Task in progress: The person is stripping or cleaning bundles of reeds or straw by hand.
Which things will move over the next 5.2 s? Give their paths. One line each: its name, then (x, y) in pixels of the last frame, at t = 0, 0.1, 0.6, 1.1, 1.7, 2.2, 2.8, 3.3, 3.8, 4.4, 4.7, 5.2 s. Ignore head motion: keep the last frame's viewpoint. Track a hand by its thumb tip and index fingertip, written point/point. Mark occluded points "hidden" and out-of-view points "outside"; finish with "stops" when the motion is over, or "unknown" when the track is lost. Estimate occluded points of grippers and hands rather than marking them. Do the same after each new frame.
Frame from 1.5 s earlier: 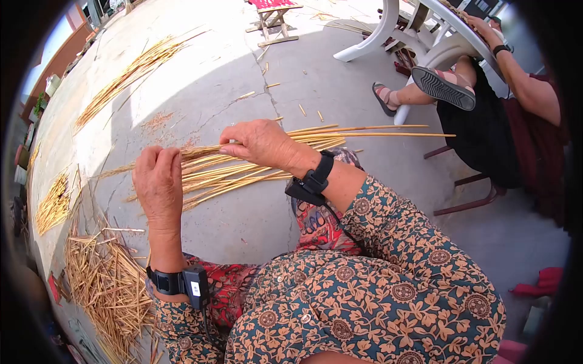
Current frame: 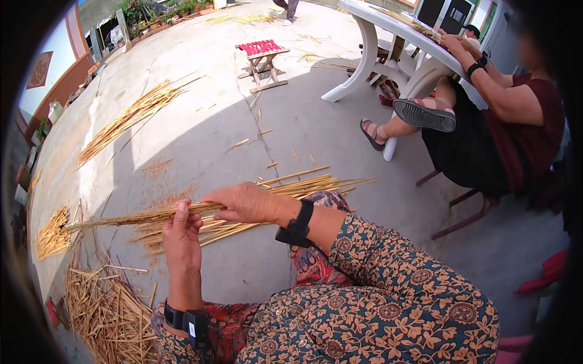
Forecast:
small bunch of straw stalks with reddish seed heads: (202, 207) (202, 203) (184, 200) (202, 202) (277, 155) (307, 150) (315, 156) (315, 152) (311, 149) (305, 139) (274, 126) (310, 151)
left hand: (179, 205)/(184, 201) (168, 206)/(173, 202) (165, 210)/(166, 201) (204, 205)/(203, 194) (222, 222)/(222, 212) (203, 244)/(205, 239) (201, 254)/(204, 250) (203, 262)/(206, 258) (201, 267)/(204, 262) (203, 268)/(206, 263) (209, 255)/(213, 248) (201, 267)/(203, 262)
right hand: (217, 214)/(210, 202) (221, 205)/(215, 194) (229, 185)/(221, 170) (239, 152)/(234, 161) (271, 126)/(268, 128) (304, 126)/(301, 128) (314, 126)/(312, 127) (315, 130)/(312, 130) (311, 129)/(309, 130) (306, 119)/(303, 120) (295, 114)/(290, 113) (312, 130)/(309, 131)

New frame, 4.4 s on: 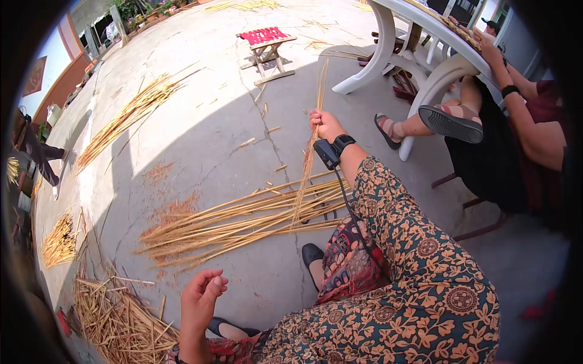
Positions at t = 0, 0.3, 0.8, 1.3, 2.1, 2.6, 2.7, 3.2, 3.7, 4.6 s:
small bunch of straw stalks with reddish seed heads: (315, 133) (283, 120) (321, 144) (321, 149) (271, 152) (302, 143) (284, 142) (162, 228) (164, 244) (187, 226)
left hand: (218, 279)/(220, 273) (224, 266)/(226, 258) (215, 278)/(217, 272) (213, 276)/(215, 270) (213, 289)/(214, 282) (213, 291)/(214, 284) (214, 286)/(215, 278) (162, 248)/(161, 231) (142, 251)/(147, 242) (146, 253)/(134, 244)
right hand: (316, 111)/(313, 113) (305, 107)/(300, 106) (322, 122)/(319, 123) (323, 127)/(320, 128) (264, 129)/(263, 132) (306, 120)/(302, 121) (294, 113)/(289, 113) (192, 175)/(191, 171) (187, 235)/(179, 219) (202, 223)/(202, 211)

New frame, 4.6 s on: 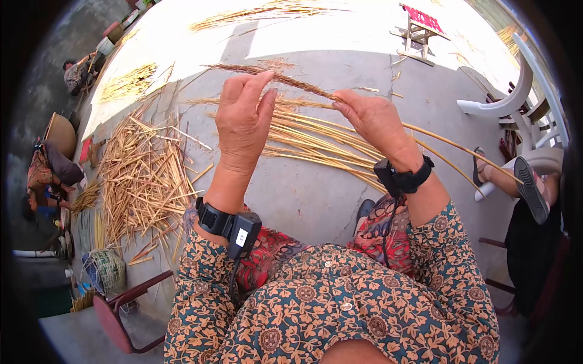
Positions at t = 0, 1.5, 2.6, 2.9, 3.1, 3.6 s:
small bunch of straw stalks with reddish seed heads: (328, 97) (317, 111) (323, 112) (323, 113) (321, 117) (312, 121)
left hand: (273, 93)/(271, 76) (270, 103)/(272, 99) (258, 101)/(257, 94) (268, 105)/(268, 97) (267, 109)/(265, 107) (262, 111)/(259, 112)
right hand: (337, 106)/(339, 99) (331, 119)/(333, 112) (338, 120)/(341, 119) (337, 122)/(341, 121) (337, 124)/(343, 125) (334, 128)/(340, 128)

